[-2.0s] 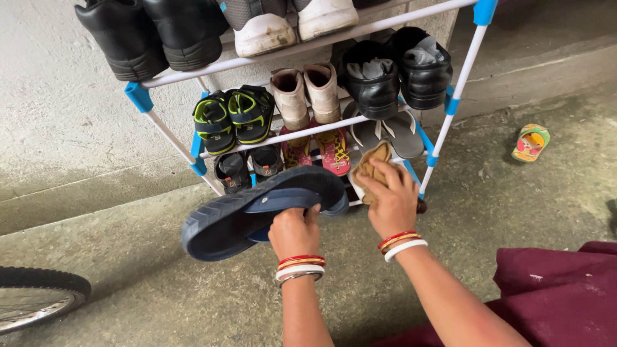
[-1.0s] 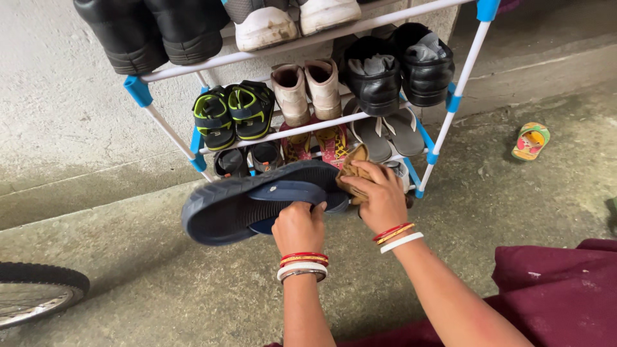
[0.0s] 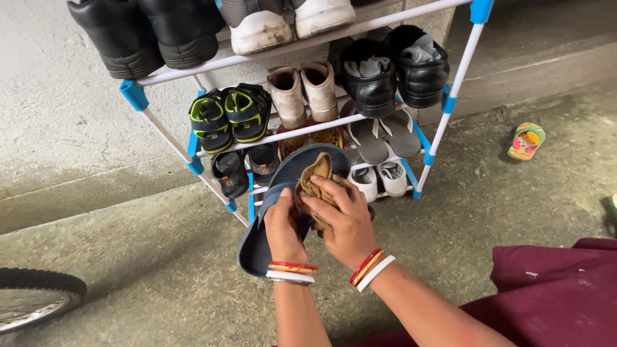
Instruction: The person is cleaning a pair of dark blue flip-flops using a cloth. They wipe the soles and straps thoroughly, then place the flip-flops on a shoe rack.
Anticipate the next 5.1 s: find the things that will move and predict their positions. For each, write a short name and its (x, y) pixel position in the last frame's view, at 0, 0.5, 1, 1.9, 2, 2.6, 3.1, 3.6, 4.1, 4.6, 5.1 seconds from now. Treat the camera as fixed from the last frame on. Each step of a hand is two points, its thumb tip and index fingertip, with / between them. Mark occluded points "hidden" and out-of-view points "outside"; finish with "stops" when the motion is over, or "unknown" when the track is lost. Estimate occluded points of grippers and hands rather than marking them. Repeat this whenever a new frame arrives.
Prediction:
dark blue flip-flop: (287, 207) (288, 203) (280, 197) (271, 193) (262, 196) (288, 225) (280, 218) (263, 226) (266, 219) (248, 227) (264, 203)
tan cleaning cloth: (318, 189) (304, 189) (349, 162) (311, 206) (321, 192) (347, 177) (358, 162) (317, 233) (333, 170) (366, 170) (304, 235)
left hand: (284, 190)/(292, 201) (254, 189)/(293, 184) (243, 192)/(284, 164) (227, 205)/(266, 166) (215, 206)/(251, 167) (324, 197)/(323, 186) (319, 193)/(324, 193) (290, 194)/(297, 199) (325, 203)/(316, 213) (293, 195)/(287, 209) (215, 204)/(258, 175)
right hand: (332, 217)/(306, 194) (322, 216)/(298, 197) (358, 191)/(337, 162) (323, 225)/(301, 208) (331, 214)/(312, 198) (360, 210)/(340, 189) (363, 199)/(343, 168) (340, 248)/(322, 246) (349, 207)/(326, 184) (370, 194)/(350, 165) (319, 245)/(285, 225)

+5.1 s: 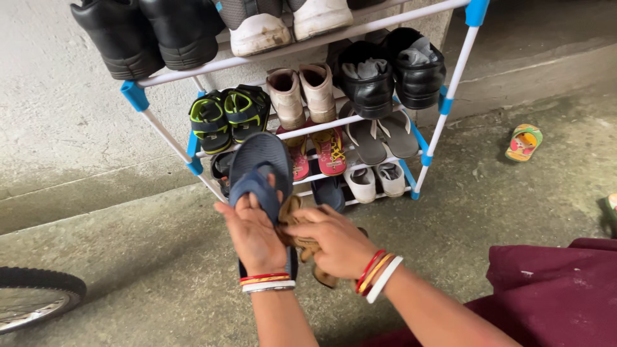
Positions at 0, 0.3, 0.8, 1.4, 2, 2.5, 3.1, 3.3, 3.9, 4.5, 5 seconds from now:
dark blue flip-flop: (263, 204) (281, 200) (262, 200) (258, 200) (318, 193) (343, 208) (277, 204) (271, 208) (265, 217) (261, 216) (260, 219)
tan cleaning cloth: (304, 236) (321, 195) (309, 208) (310, 216) (352, 171) (358, 175) (308, 190) (306, 202) (309, 215) stops
left hand: (216, 205)/(258, 177) (249, 193)/(286, 171) (224, 201)/(260, 172) (226, 203)/(255, 175) (363, 193)/(347, 168) (321, 189)/(318, 188) (279, 188)/(291, 172) (261, 192)/(273, 175) (240, 198)/(253, 181) (232, 204)/(247, 184) (226, 205)/(244, 185)
right hand: (318, 246)/(285, 226) (329, 218)/(306, 182) (329, 229)/(295, 206) (328, 235)/(300, 210) (351, 188)/(353, 160) (358, 195)/(351, 170) (310, 219)/(303, 185) (310, 233)/(294, 201) (314, 236)/(298, 213) (311, 239)/(300, 225) (307, 240)/(298, 227)

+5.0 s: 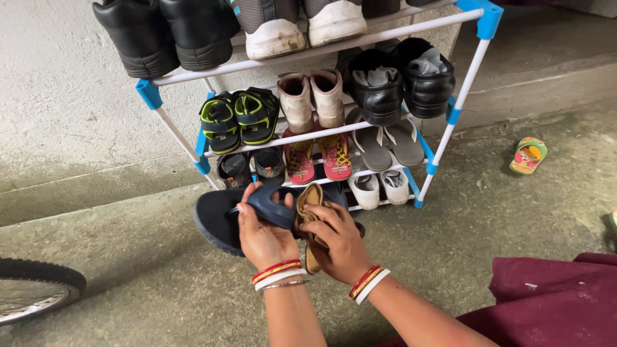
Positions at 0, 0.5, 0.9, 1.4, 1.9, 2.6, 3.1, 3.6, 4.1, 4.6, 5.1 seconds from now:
dark blue flip-flop: (267, 219) (265, 215) (267, 214) (285, 198) (288, 205) (302, 245) (308, 279) (304, 259) (311, 258) stops
tan cleaning cloth: (311, 218) (314, 209) (335, 208) (345, 204) (314, 191) (341, 230) (314, 276) (315, 269) (315, 266) (335, 286) (337, 283)
left hand: (234, 204)/(252, 185) (231, 204)/(249, 185) (230, 203)/(249, 185) (252, 190)/(273, 178) (277, 185)/(295, 179) (280, 223)/(294, 222) (296, 255)/(295, 259) (296, 258)/(279, 249) (299, 258)/(291, 246) (309, 256)/(293, 247) (308, 255)/(293, 247)
right hand: (313, 242)/(305, 228) (317, 230)/(311, 214) (335, 220)/(331, 206) (347, 215)/(341, 202) (320, 221)/(310, 207) (339, 240)/(329, 231) (318, 286)/(299, 268) (316, 283)/(302, 269) (318, 265)/(307, 258) (342, 283)/(334, 283) (335, 283)/(333, 281)

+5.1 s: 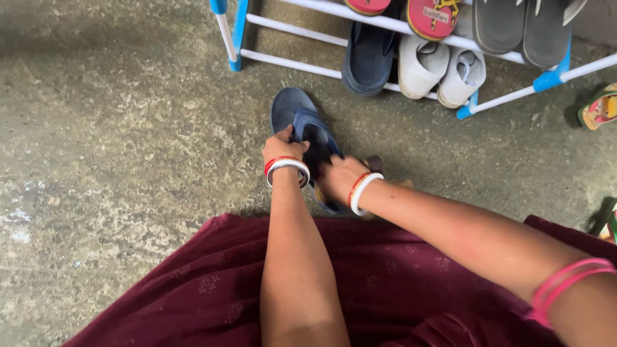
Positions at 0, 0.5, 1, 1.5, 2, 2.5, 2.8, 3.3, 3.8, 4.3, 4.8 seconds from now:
tan cleaning cloth: (331, 188) (337, 185) (336, 183) (334, 182) (333, 166) (356, 174) (329, 144) (351, 154) (361, 182) (354, 187) (342, 196)
right hand: (331, 188)/(326, 183) (334, 188)/(327, 175) (333, 184)/(325, 176) (335, 182)/(325, 171) (354, 181)/(333, 168) (367, 180)/(349, 167) (336, 173)/(320, 138) (370, 171)/(343, 153) (376, 182)/(349, 174) (374, 201)/(349, 179) (354, 207)/(336, 195)

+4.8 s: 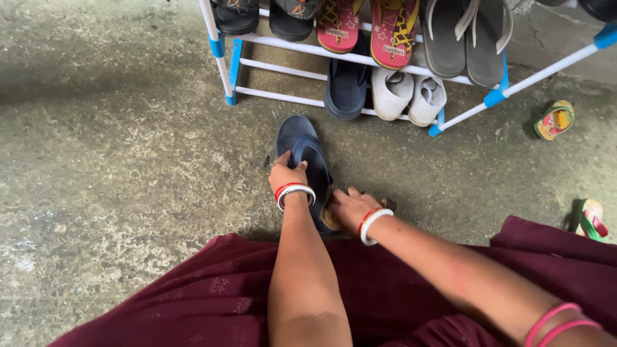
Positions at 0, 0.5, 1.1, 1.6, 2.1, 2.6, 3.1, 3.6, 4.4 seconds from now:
dark blue flip-flop: (308, 175) (308, 176) (307, 176) (310, 176) (292, 144) (290, 163) (283, 175) (282, 172) (290, 169)
tan cleaning cloth: (335, 212) (326, 217) (334, 209) (344, 154) (346, 170) (358, 168) (334, 172) (334, 177) (362, 166)
left hand: (304, 164)/(287, 153) (305, 165)/(287, 155) (305, 165)/(286, 153) (305, 140)/(302, 151) (278, 96)/(296, 115) (270, 125)/(272, 132) (266, 155)/(271, 152) (256, 153)/(263, 153) (259, 146)/(263, 146)
right hand: (346, 221)/(329, 211) (331, 226)/(318, 211) (325, 218)/(321, 205) (352, 182)/(337, 144) (361, 197)/(340, 164) (361, 195)/(353, 165) (346, 192)/(335, 165) (344, 201)/(329, 174) (359, 192)/(359, 157)

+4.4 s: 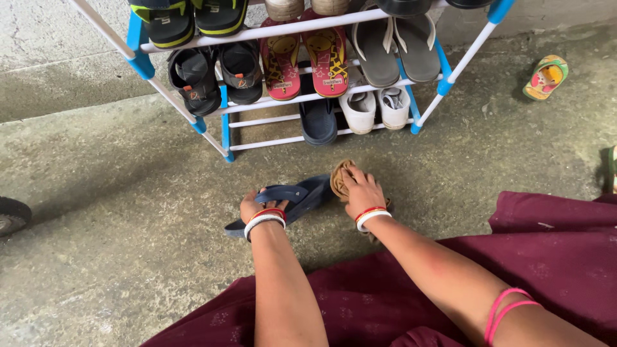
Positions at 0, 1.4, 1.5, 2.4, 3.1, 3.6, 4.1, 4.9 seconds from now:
dark blue flip-flop: (284, 203) (284, 186) (285, 182) (294, 178) (301, 174) (304, 191) (313, 191) (312, 206)
tan cleaning cloth: (343, 181) (296, 179) (303, 190) (337, 163) (318, 163) (326, 142) (368, 133) (319, 160)
left hand: (249, 193)/(256, 191) (269, 157)/(292, 161) (269, 156)/(290, 163) (271, 156)/(293, 172) (311, 168)/(310, 167) (327, 181)/(313, 176) (341, 186)/(325, 179) (342, 195)/(338, 194)
right hand: (348, 205)/(337, 174) (314, 202)/(297, 174) (321, 213)/(301, 185) (340, 188)/(331, 160) (336, 186)/(324, 161) (339, 167)/(328, 141) (366, 160)/(357, 130) (334, 181)/(316, 155)

